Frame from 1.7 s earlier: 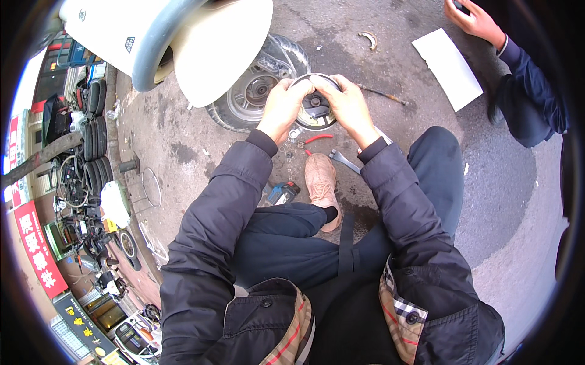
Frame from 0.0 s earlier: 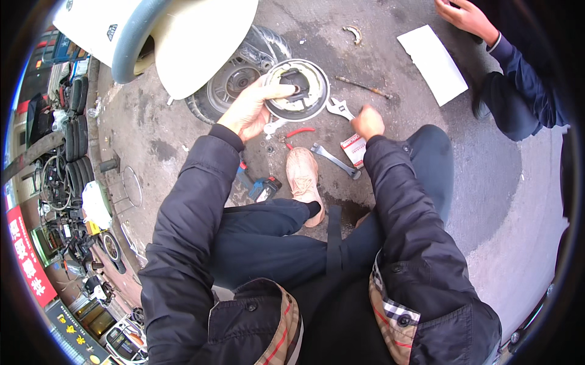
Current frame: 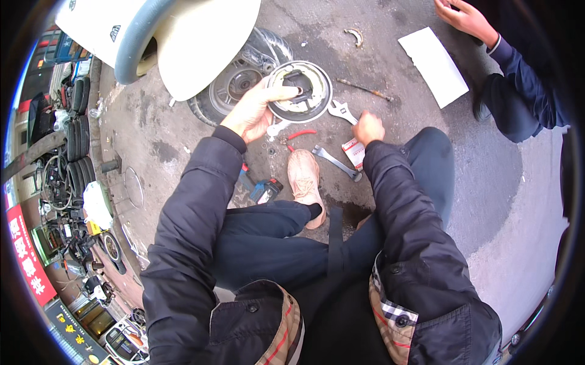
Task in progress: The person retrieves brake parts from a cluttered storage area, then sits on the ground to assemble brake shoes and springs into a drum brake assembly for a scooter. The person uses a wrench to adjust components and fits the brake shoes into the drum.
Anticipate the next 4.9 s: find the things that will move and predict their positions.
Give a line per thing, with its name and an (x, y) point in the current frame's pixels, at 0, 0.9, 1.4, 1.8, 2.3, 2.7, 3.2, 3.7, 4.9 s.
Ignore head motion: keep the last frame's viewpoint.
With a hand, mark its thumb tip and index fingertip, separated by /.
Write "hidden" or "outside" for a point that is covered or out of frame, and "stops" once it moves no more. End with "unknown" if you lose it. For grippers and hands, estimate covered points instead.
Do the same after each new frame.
silver adjustable wrench: (349, 117) (365, 80) (345, 89) (331, 99) (332, 101) (342, 90) (328, 90) (375, 99) hidden
left hand: (292, 90)/(296, 73) (303, 93)/(300, 81) (303, 96)/(293, 82) (300, 94)/(296, 84) (304, 95)/(294, 82) (304, 92)/(293, 81) (306, 93)/(294, 81) (296, 104)/(279, 80) (297, 100)/(291, 83)
right hand: (358, 119)/(364, 115) (355, 107)/(354, 93) (343, 117)/(343, 102) (340, 120)/(340, 105) (340, 121)/(339, 107) (344, 119)/(343, 104) (332, 116)/(331, 98) (368, 107)/(373, 105) (309, 95)/(319, 83)

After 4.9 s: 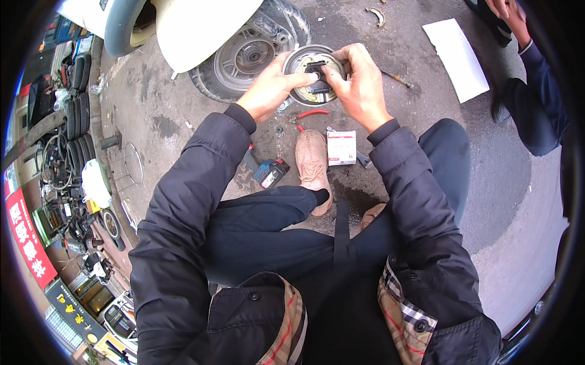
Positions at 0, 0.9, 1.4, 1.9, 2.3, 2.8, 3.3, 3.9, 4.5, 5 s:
round metal drum brake assembly: (314, 75) (323, 68) (324, 67) (326, 67) (320, 68) (322, 67) (327, 67) (326, 62) (325, 62) (328, 66)
left hand: (315, 76)/(307, 58) (318, 65)/(321, 52) (320, 66)/(321, 52) (328, 93)/(318, 53) (319, 87)/(314, 56) (322, 84)/(316, 55) (308, 61)/(308, 54) (321, 71)/(306, 43) (323, 68)/(307, 39) (319, 67)/(311, 44)
right hand: (328, 72)/(340, 60) (331, 83)/(338, 63) (341, 88)/(340, 60) (341, 88)/(340, 63) (337, 87)/(336, 64) (338, 88)/(337, 66) (335, 69)/(343, 61) (334, 71)/(346, 51) (326, 66)/(342, 49) (331, 60)/(338, 48)

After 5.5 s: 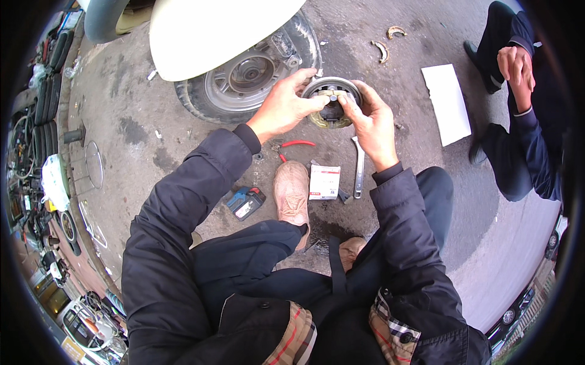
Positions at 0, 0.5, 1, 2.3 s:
round metal drum brake assembly: (332, 101) (349, 104) (353, 91) (322, 96)
left hand: (326, 102)/(317, 72) (329, 91)/(327, 72) (341, 66)/(353, 75) (323, 82)/(339, 78)
right hand: (342, 99)/(346, 85) (359, 109)/(359, 90) (355, 114)/(372, 69) (364, 135)/(355, 137)

